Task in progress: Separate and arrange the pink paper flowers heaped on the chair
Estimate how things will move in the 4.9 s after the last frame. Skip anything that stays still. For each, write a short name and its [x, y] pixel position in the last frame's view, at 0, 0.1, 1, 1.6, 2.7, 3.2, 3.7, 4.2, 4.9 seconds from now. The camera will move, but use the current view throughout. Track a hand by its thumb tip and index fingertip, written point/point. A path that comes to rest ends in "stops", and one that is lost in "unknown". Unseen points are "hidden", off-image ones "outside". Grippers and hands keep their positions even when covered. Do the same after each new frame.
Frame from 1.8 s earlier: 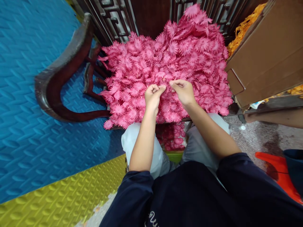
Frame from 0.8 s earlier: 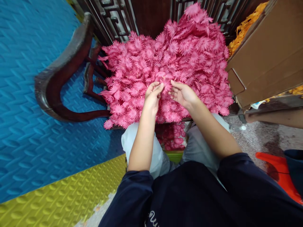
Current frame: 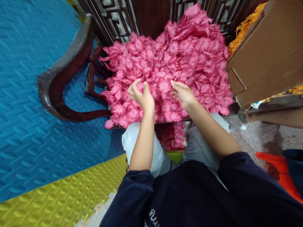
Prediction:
stack of pink paper flowers: [164, 86] [165, 82] [165, 81] [167, 83] [164, 88] [166, 84] [164, 85] [166, 84] [185, 76]
pink paper flower: hidden hidden [155, 81] [132, 93] hidden hidden hidden hidden hidden
left hand: [144, 83]/[142, 82] [161, 82]/[160, 84] [147, 81]/[150, 84] [125, 90]/[131, 90] [164, 88]/[164, 91] [163, 85]/[165, 89] [162, 89]/[162, 90] [165, 87]/[164, 89] [156, 77]/[150, 86]
right hand: [171, 82]/[170, 83] [170, 83]/[168, 84] [170, 83]/[169, 83] [174, 83]/[173, 82] [166, 88]/[164, 87] [171, 84]/[169, 84] [167, 87]/[165, 87] [171, 84]/[169, 84] [190, 77]/[187, 77]

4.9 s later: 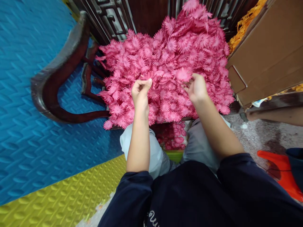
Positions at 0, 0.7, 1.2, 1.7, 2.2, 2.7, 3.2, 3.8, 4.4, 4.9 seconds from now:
stack of pink paper flowers: [184, 75] [160, 84] [164, 84] [167, 78] [159, 82] [160, 86] [162, 79] [172, 75] [163, 84] [148, 81]
left hand: [154, 77]/[148, 86] [160, 85]/[157, 88] [164, 87]/[162, 89] [157, 82]/[153, 87] [157, 85]/[156, 86] [161, 90]/[161, 89] [160, 82]/[157, 89] [140, 78]/[141, 84] [138, 76]/[137, 77] [148, 81]/[145, 87]
right hand: [189, 75]/[186, 76] [161, 83]/[162, 84] [167, 81]/[164, 84] [174, 73]/[171, 79] [161, 82]/[160, 83] [160, 85]/[161, 87] [165, 78]/[167, 87] [178, 70]/[178, 79] [168, 79]/[169, 83] [173, 75]/[170, 81]

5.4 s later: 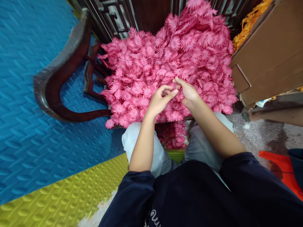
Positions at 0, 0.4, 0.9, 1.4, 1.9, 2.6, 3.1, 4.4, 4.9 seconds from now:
stack of pink paper flowers: [176, 90] [173, 90] [165, 89] [165, 86] [166, 85] [164, 83] [164, 86] [165, 86] [165, 80]
left hand: [178, 90]/[174, 92] [173, 90]/[173, 93] [159, 85]/[162, 88] [161, 85]/[157, 79] [167, 86]/[165, 85] [162, 85]/[161, 82] [145, 82]/[145, 78] [169, 86]/[165, 87] [165, 84]/[164, 87]
right hand: [175, 74]/[172, 81] [174, 73]/[172, 81] [168, 84]/[169, 85] [169, 85]/[169, 83] [168, 83]/[168, 83] [167, 83]/[166, 83] [169, 81]/[169, 84] [166, 86]/[167, 86] [165, 83]/[167, 85]

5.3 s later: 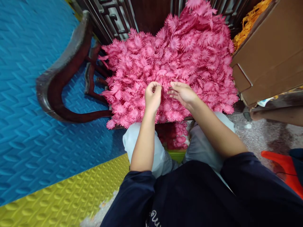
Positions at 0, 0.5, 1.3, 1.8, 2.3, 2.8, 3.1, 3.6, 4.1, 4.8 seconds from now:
stack of pink paper flowers: [166, 84] [167, 82] [172, 87] [173, 84] [171, 85] [170, 85] [171, 86] [168, 85] [175, 80] [171, 88]
left hand: [159, 86]/[160, 89] [146, 74]/[146, 79] [169, 89]/[170, 90] [175, 87]/[174, 88] [168, 82]/[169, 85] [167, 86]/[168, 86] [170, 88]/[168, 87] [164, 85]/[166, 88] [134, 83]/[138, 84] [171, 89]/[170, 90]
right hand: [171, 85]/[170, 85] [173, 82]/[174, 83] [172, 86]/[174, 87] [174, 82]/[174, 82] [175, 84]/[175, 84] [171, 86]/[171, 86] [169, 87]/[171, 86] [170, 86]/[171, 85] [181, 81]/[182, 81] [171, 87]/[171, 87]

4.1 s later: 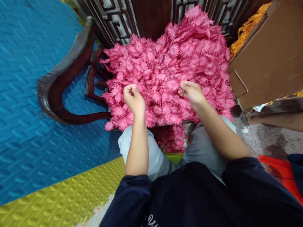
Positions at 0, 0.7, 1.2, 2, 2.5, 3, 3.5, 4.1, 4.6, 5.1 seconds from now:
stack of pink paper flowers: [173, 85] [169, 93] [168, 93] [168, 89] [169, 90] [168, 92] [170, 92] [165, 93] [167, 92] [175, 87]
left hand: [134, 87]/[138, 87] [170, 94]/[169, 94] [164, 96]/[166, 97] [168, 90]/[161, 84] [169, 92]/[169, 92] [167, 93]/[168, 96] [164, 93]/[166, 96] [164, 94]/[164, 98] [165, 94]/[165, 97] [143, 88]/[145, 93]
right hand: [180, 86]/[180, 86] [169, 92]/[170, 92] [167, 94]/[169, 94] [171, 90]/[171, 89] [169, 91]/[170, 91] [167, 93]/[169, 92] [171, 89]/[174, 91] [165, 96]/[169, 92] [166, 91]/[170, 93] [181, 83]/[183, 85]

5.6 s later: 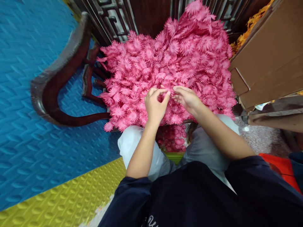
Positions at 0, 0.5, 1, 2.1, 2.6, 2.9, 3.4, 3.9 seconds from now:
stack of pink paper flowers: [170, 90] [169, 91] [168, 91] [175, 87] [170, 92] [169, 93] [167, 89] [171, 87]
left hand: [169, 93]/[168, 93] [168, 93]/[169, 93] [167, 93]/[168, 96] [129, 88]/[129, 87] [170, 93]/[169, 94] [169, 94]/[169, 96] [156, 90]/[158, 91] unknown
right hand: [173, 89]/[173, 89] [169, 92]/[171, 91] [169, 93]/[171, 92] [182, 84]/[183, 85] [171, 93]/[172, 92] [170, 94]/[171, 93] [174, 89]/[177, 89] [178, 85]/[180, 86]

